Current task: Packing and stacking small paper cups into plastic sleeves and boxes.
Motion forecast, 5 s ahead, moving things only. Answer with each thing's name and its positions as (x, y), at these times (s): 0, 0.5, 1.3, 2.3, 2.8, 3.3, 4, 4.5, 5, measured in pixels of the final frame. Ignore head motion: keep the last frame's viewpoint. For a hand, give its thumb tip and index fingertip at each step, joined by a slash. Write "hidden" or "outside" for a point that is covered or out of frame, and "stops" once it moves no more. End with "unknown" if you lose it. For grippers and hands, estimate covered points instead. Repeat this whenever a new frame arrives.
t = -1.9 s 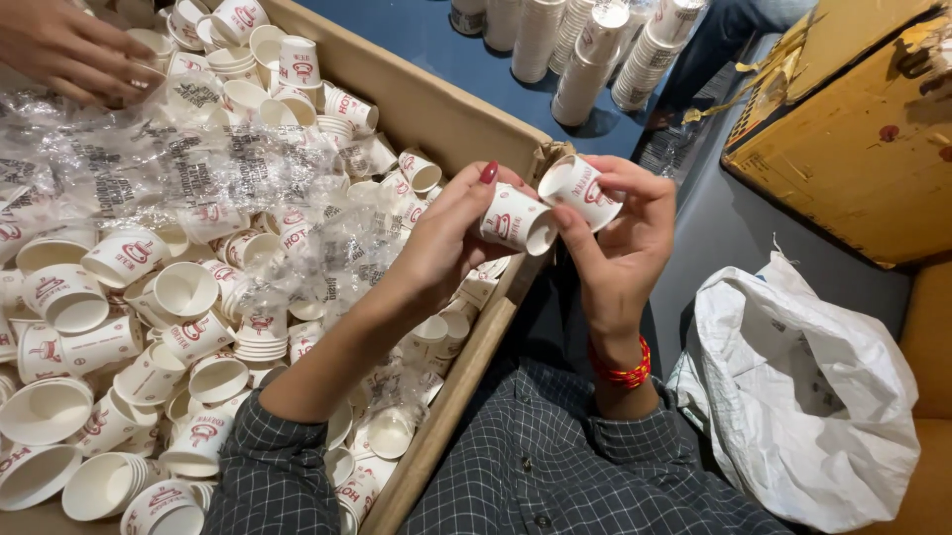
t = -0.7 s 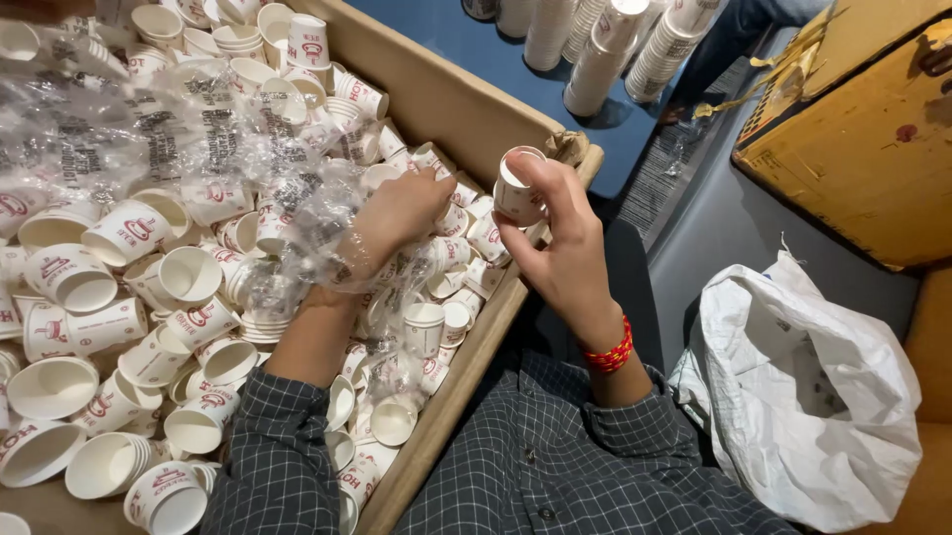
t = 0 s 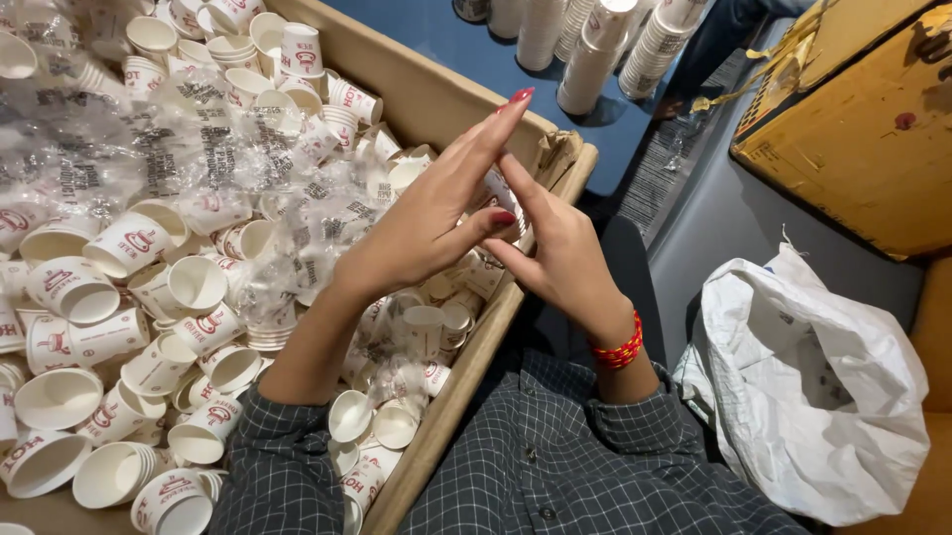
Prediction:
stack of small paper cups: (503, 205) (482, 194) (490, 190) (496, 201) (493, 211) (493, 205) (493, 206) (495, 206) (507, 198)
left hand: (516, 213)/(523, 100) (457, 190)/(466, 185) (398, 108)/(411, 86) (432, 273)/(445, 244) (478, 185)/(504, 119) (421, 181)/(449, 146) (448, 211)/(460, 185) (471, 163)/(452, 140) (444, 194)/(487, 133)
right hand: (492, 239)/(513, 147) (486, 230)/(495, 186) (484, 224)/(500, 160) (487, 233)/(490, 161) (480, 239)/(486, 177) (482, 233)/(485, 164) (481, 234)/(484, 163) (482, 234)/(486, 166) (486, 230)/(527, 144)

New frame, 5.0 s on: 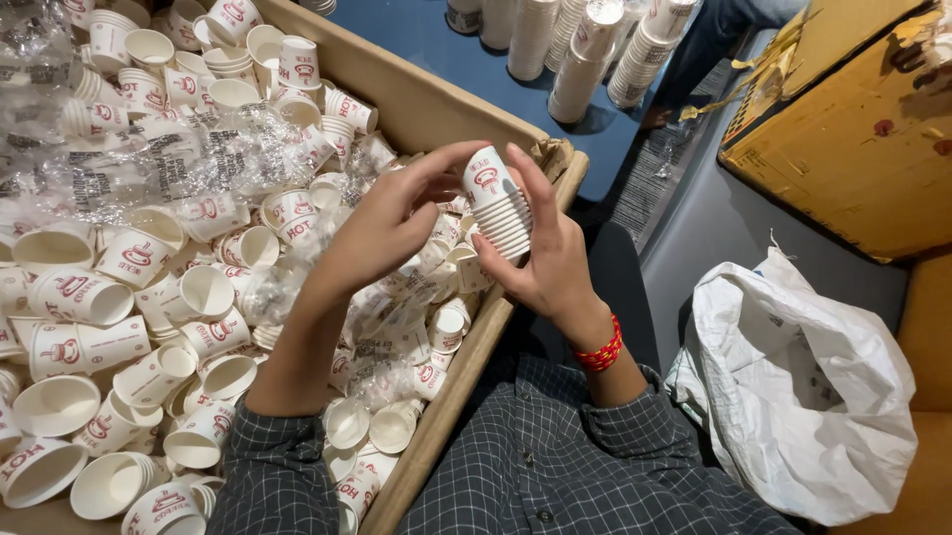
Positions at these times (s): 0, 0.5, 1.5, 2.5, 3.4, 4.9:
stack of small paper cups: (498, 205) (492, 207) (490, 204) (485, 206) (472, 223) (466, 231)
bunch of printed plastic sleeves: (297, 267) (297, 267) (193, 264) (173, 300) stops
left hand: (437, 202)/(478, 143) (451, 266)/(465, 238) (171, 179)/(169, 159) (433, 217)/(449, 196) (431, 149)/(448, 124) (406, 167)/(412, 145)
right hand: (478, 236)/(516, 153) (479, 238)/(474, 171) (476, 235)/(472, 170) (473, 241)/(465, 171) (467, 259)/(453, 194) (466, 267)/(452, 201)

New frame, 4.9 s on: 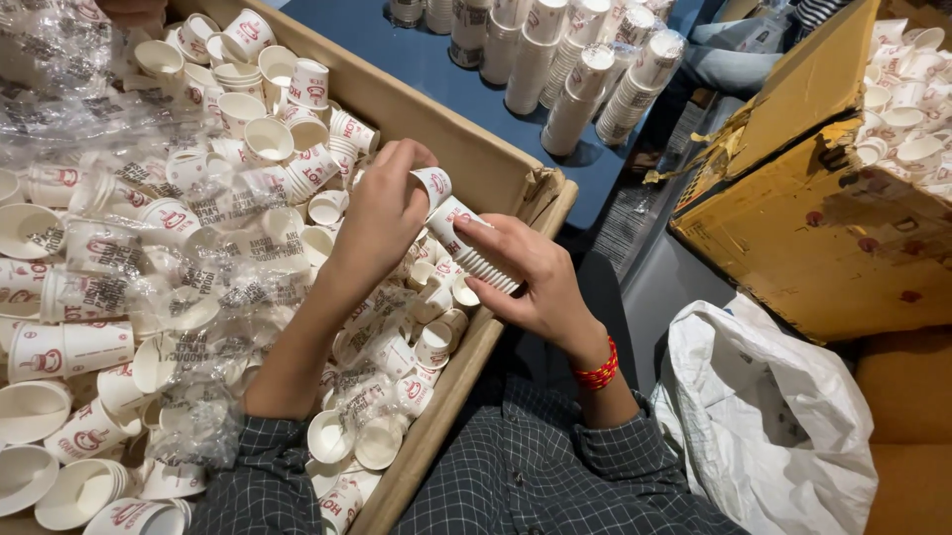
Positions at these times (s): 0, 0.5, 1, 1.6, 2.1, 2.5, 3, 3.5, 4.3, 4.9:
small paper cup with red print: hidden hidden hidden hidden (420, 195) (442, 217) hidden hidden hidden hidden
left hand: (418, 185)/(425, 166) (437, 201)/(440, 167) (423, 239)/(446, 181) (451, 266)/(454, 244) (427, 208)/(409, 180) (433, 249)/(461, 199) (419, 229)/(473, 166) (448, 267)/(430, 259) (424, 203)/(443, 177) (429, 255)/(450, 197)
right hand: (471, 280)/(463, 218) (471, 283)/(464, 221) (471, 272)/(491, 204) (469, 274)/(464, 216) (467, 275)/(464, 217) (469, 280)/(465, 222) (473, 277)/(467, 214) (471, 278)/(466, 221) (471, 278)/(467, 220) (473, 280)/(475, 218)

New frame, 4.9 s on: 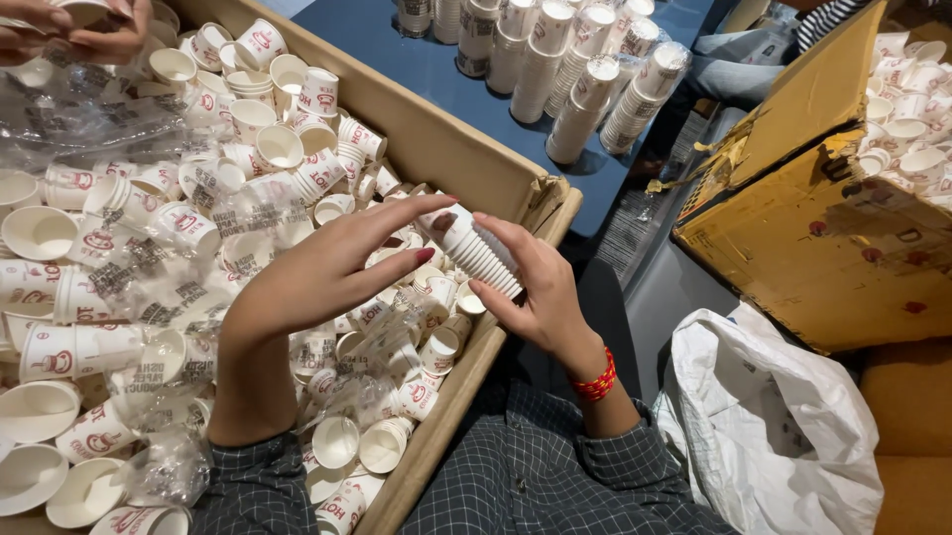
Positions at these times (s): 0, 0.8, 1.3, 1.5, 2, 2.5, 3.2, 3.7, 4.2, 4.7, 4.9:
small paper cup with red print: hidden hidden hidden hidden hidden (408, 163) (420, 268) (412, 249) (405, 161) (424, 178) (436, 201)
left hand: (430, 260)/(452, 202) (438, 273)/(440, 270) (470, 314)/(484, 286) (471, 316)/(491, 278) (480, 297)/(482, 282) (413, 193)/(421, 139) (428, 273)/(474, 198) (418, 267)/(462, 159) (392, 167)/(382, 151) (424, 206)/(420, 141) (409, 218)/(425, 165)

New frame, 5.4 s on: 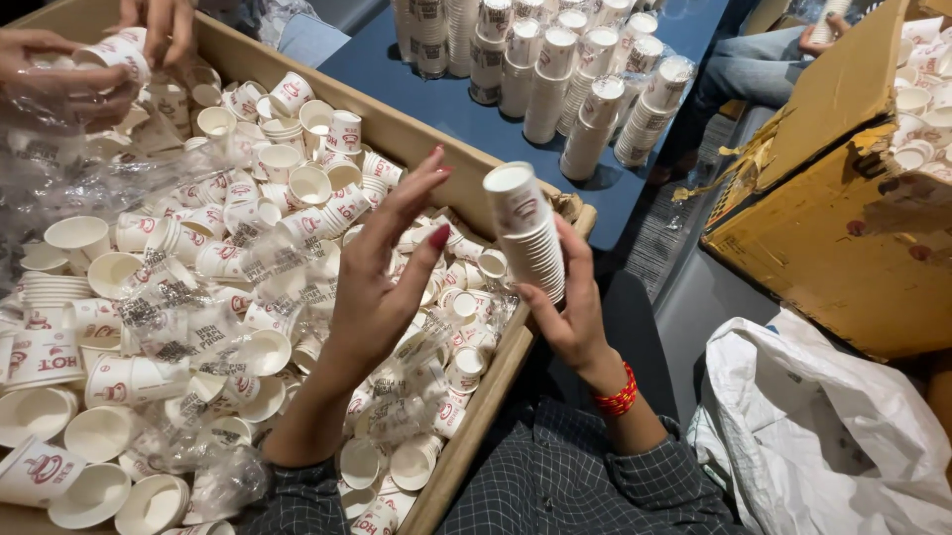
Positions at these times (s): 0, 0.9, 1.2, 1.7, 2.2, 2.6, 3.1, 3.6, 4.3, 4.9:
stack of small paper cups: (528, 235) (613, 187) (610, 187) (610, 187) (610, 187) (610, 187) (610, 187) (610, 187) (589, 188) (621, 196)
clear plastic sleeve: hidden hidden hidden hidden (222, 218) (448, 223) (686, 232) (725, 143) (592, 180) (640, 185)
left hand: (444, 233)/(444, 175) (439, 283)/(447, 255) (413, 277)/(418, 224) (320, 240)/(337, 208) (292, 256)/(284, 230) (432, 218)/(426, 216) (667, 147)/(673, 152) (608, 113)/(605, 124) (567, 186)/(556, 181) (610, 183)/(590, 171)
right hand: (519, 292)/(548, 223) (584, 228)/(626, 187) (591, 236)/(651, 186) (656, 225)/(728, 188) (667, 228)/(738, 192) (667, 227)/(723, 185) (685, 214)/(644, 185) (648, 167)/(648, 150) (615, 193)/(611, 197) (628, 205)/(626, 209)

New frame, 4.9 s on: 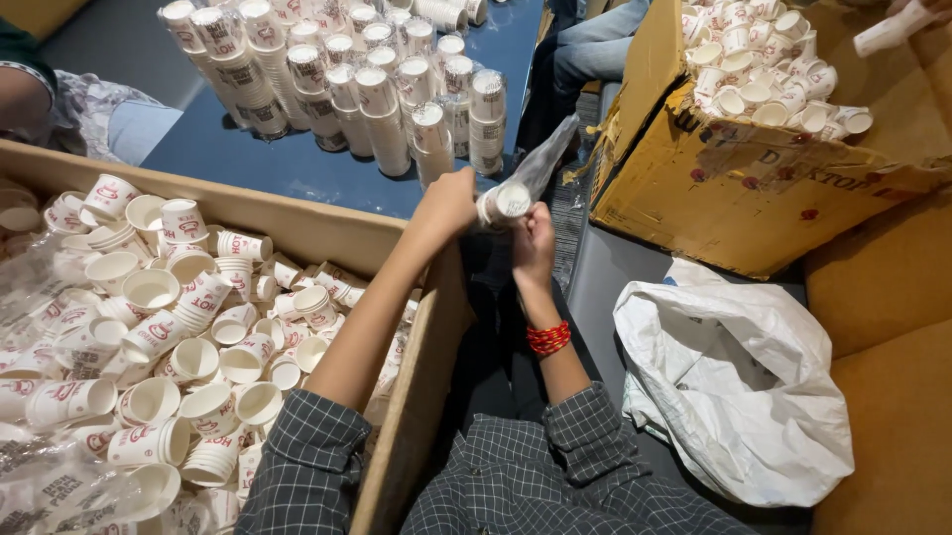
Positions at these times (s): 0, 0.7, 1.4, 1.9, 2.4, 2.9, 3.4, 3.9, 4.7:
stack of small paper cups: (503, 205) (560, 234) (538, 291) (497, 266) (490, 295) (488, 301) (519, 224) (458, 148) (462, 150)
clear plastic sleeve: (518, 190) (578, 237) (539, 280) (509, 254) (490, 295) (488, 301) (522, 224) (458, 148) (462, 150)
left hand: (490, 195)/(468, 188) (503, 179)/(500, 182) (521, 190)/(519, 189) (539, 260)/(540, 186) (539, 253)/(532, 197) (537, 276)/(534, 228) (489, 169)/(498, 173) (436, 166)/(434, 162) (360, 335)/(322, 298)
right hand: (512, 212)/(513, 216) (545, 198)/(515, 192) (560, 236)/(562, 223) (562, 218)/(563, 211) (519, 223)/(518, 216) (531, 225)/(527, 222) (485, 241)/(515, 194) (457, 185)/(480, 161) (469, 223)/(469, 212)

